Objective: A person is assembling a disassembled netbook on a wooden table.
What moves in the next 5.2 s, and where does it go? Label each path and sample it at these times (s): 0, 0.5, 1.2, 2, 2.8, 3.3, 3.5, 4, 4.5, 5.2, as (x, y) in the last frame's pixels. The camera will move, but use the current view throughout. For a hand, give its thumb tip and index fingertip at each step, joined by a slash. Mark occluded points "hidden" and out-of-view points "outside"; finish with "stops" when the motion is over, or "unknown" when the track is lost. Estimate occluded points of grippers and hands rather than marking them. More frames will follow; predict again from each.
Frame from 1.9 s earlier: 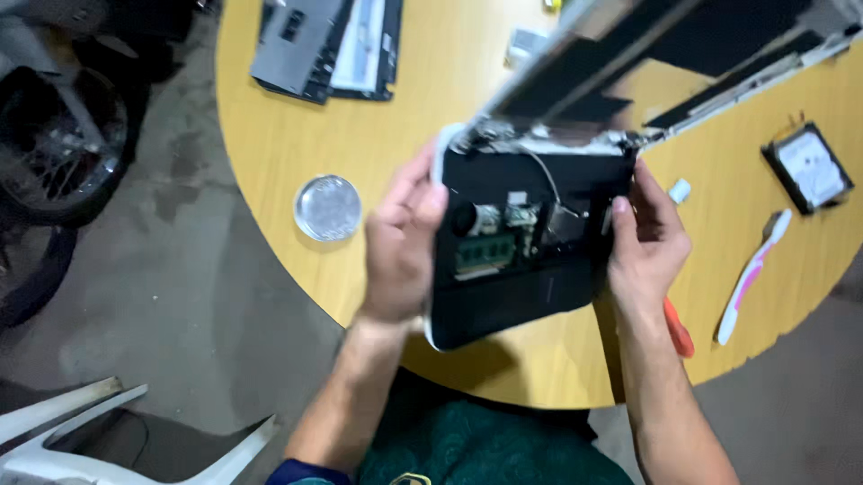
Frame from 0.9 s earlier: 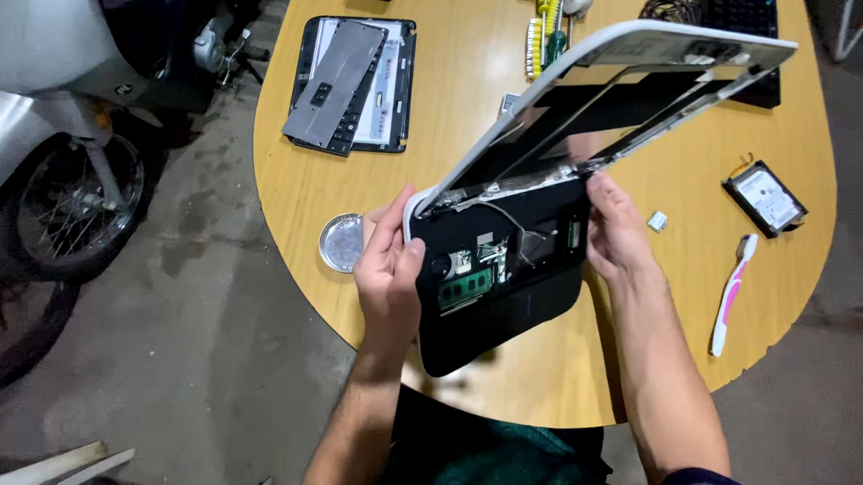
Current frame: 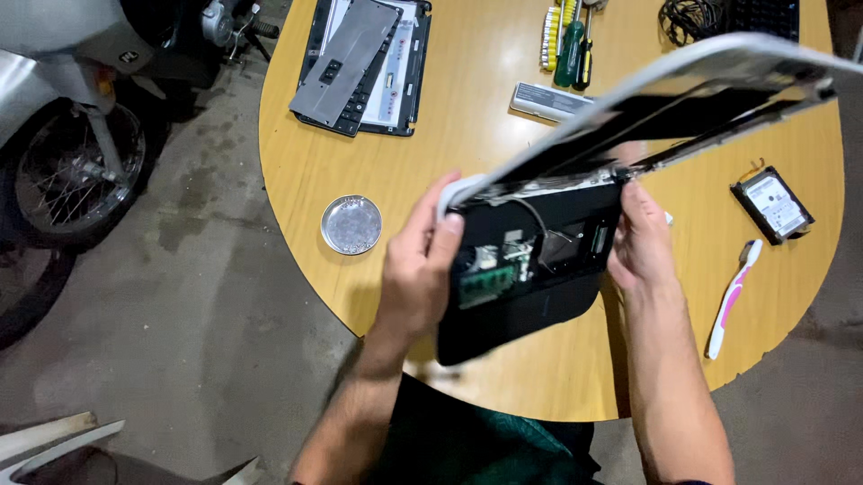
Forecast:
white and black netbook: (533, 236) (549, 258) (562, 284) (599, 303) (593, 283) (596, 274) (598, 270) (601, 263) (602, 256) (606, 251)
left hand: (452, 222)/(455, 176) (524, 284)/(489, 193) (562, 346)/(556, 297) (594, 356)/(590, 349) (587, 355)/(573, 333) (577, 326)/(589, 318) (582, 335)/(592, 323) (608, 343)/(600, 320) (610, 341)/(604, 306) (605, 337)/(603, 305)
right hand: (622, 177)/(606, 174) (547, 182)/(534, 181) (525, 220)/(508, 213) (648, 386)/(669, 362) (608, 361)/(606, 338) (616, 333)/(613, 322) (620, 337)/(617, 328) (630, 337)/(633, 323) (622, 336)/(632, 321) (605, 335)/(627, 318)

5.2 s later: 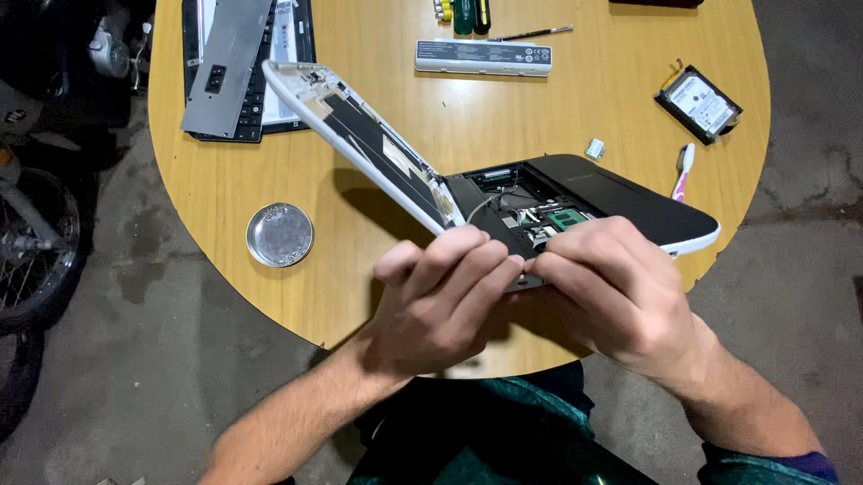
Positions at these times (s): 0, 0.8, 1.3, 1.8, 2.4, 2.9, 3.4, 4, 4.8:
white and black netbook: (502, 202) (507, 205) (509, 209) (498, 196) (467, 220) (448, 211) (452, 207) stops
pink and white toothbrush: (682, 186) (682, 186) (682, 186) (682, 186) (682, 186) (682, 186) (682, 186) (691, 192) (675, 202)
red-handled screwdriver: (544, 171) (544, 171) (544, 171) (544, 171) (544, 171) (544, 171) (544, 171) (648, 180) (628, 172)
left hand: (513, 292)/(512, 257) (536, 270)/(517, 253) (535, 272)/(527, 249) (500, 253)/(513, 240) (416, 289)/(428, 297) (384, 273)/(380, 277) (412, 278)/(375, 241) (378, 235)/(362, 202) (379, 296)/(361, 267)
right hand: (523, 288)/(540, 265) (544, 261)/(553, 245) (575, 271)/(592, 246) (559, 268)/(572, 246) (522, 325)/(532, 330) (434, 321)/(455, 339) (489, 291)/(486, 295) (609, 226)/(617, 231) (555, 182)/(544, 182)

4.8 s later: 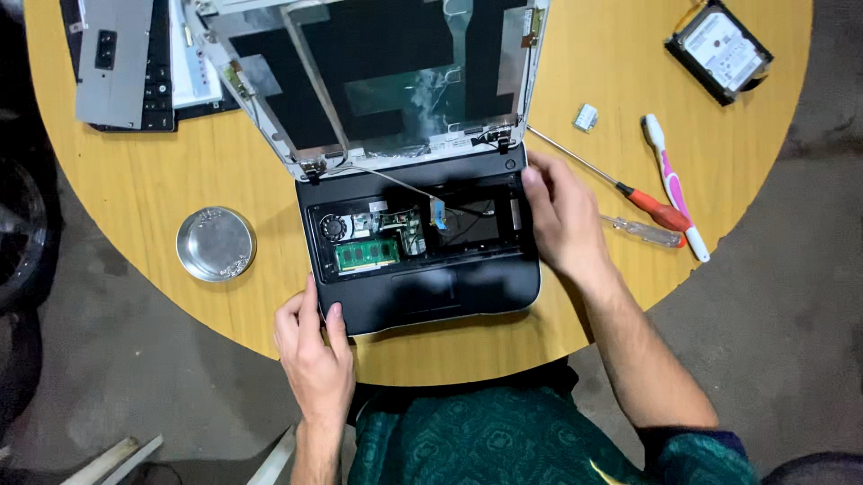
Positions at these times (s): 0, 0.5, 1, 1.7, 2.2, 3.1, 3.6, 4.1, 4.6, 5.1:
white and black netbook: (414, 209) (422, 214) (431, 209) (430, 202) (426, 194) (427, 187) (437, 184) (456, 201) (465, 218) (444, 232)
left hand: (333, 309)/(310, 279) (379, 337)/(333, 312) (351, 326)/(325, 314) (349, 312)/(312, 293) (316, 308)/(309, 291) (292, 267)/(302, 250) (302, 258)/(302, 247) (326, 284)/(327, 262) (471, 379)/(452, 353) (405, 381)/(407, 385)
right hand: (529, 174)/(519, 168) (525, 144)/(531, 176) (522, 191)/(521, 141) (599, 229)/(606, 178) (566, 283)/(583, 271) (565, 286)/(596, 266) (569, 212)/(584, 187) (578, 261)/(580, 248) (520, 356)/(513, 347) (541, 284)/(556, 268)

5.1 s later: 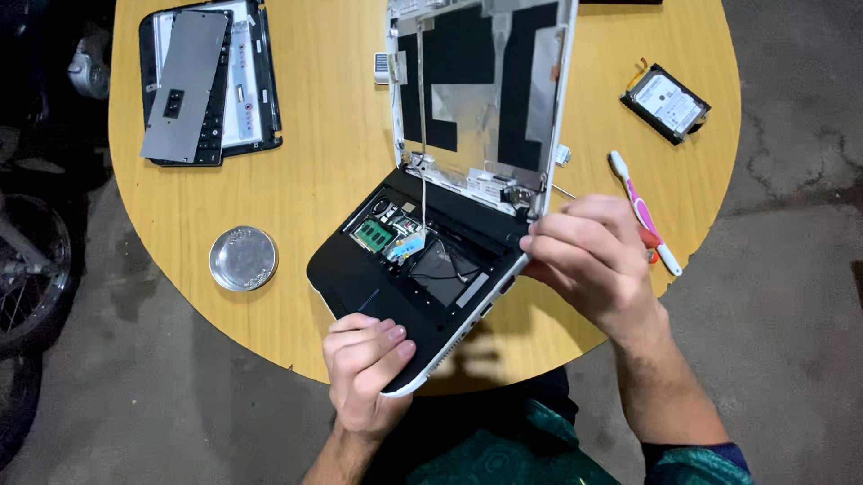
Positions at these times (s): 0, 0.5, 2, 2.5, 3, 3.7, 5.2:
white and black netbook: (438, 229) (440, 228) (421, 221) stops
left hand: (405, 349)/(406, 349) (471, 348)/(474, 343) (383, 255)/(386, 240) (400, 228)/(390, 234) (405, 236)/(393, 229) (409, 236)/(403, 235) (403, 233)/(399, 224)
right hand: (516, 259)/(525, 241) (533, 245)/(539, 225) (455, 233)/(453, 232) (459, 237)/(456, 235) (452, 234)/(450, 231) (448, 233)/(446, 233) (449, 222)/(439, 192)

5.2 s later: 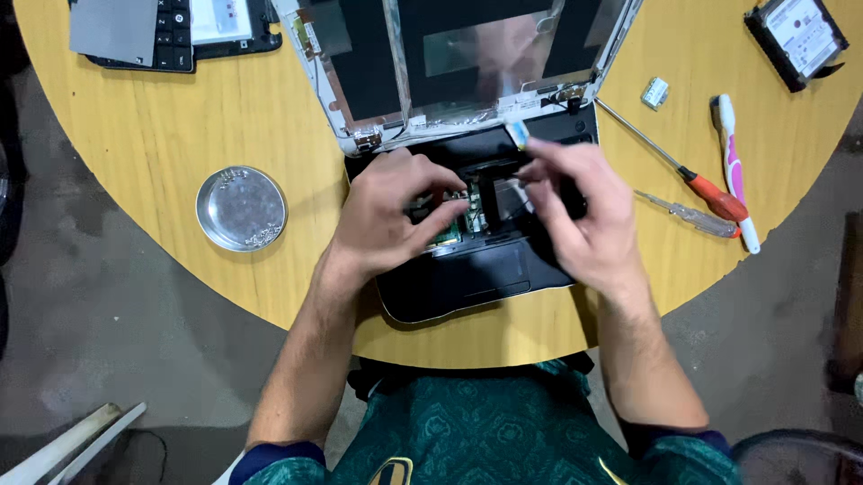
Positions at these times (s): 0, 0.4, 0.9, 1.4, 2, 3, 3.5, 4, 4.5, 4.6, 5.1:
left hand: (466, 201)/(463, 189) (465, 207)/(470, 206) (455, 226)/(452, 219) (456, 209)/(467, 199) (364, 223)/(369, 211) (410, 218)/(390, 211) (414, 216)/(390, 211) (414, 217)/(394, 214) (415, 217)/(391, 213) (414, 217)/(394, 214) (439, 244)/(424, 241)
right hand: (525, 188)/(522, 148) (553, 185)/(545, 175) (495, 211)/(486, 208) (583, 196)/(587, 189) (497, 201)/(486, 189) (467, 204)/(463, 201) (472, 213)/(462, 202) (490, 196)/(480, 197) (469, 216)/(467, 215) stops

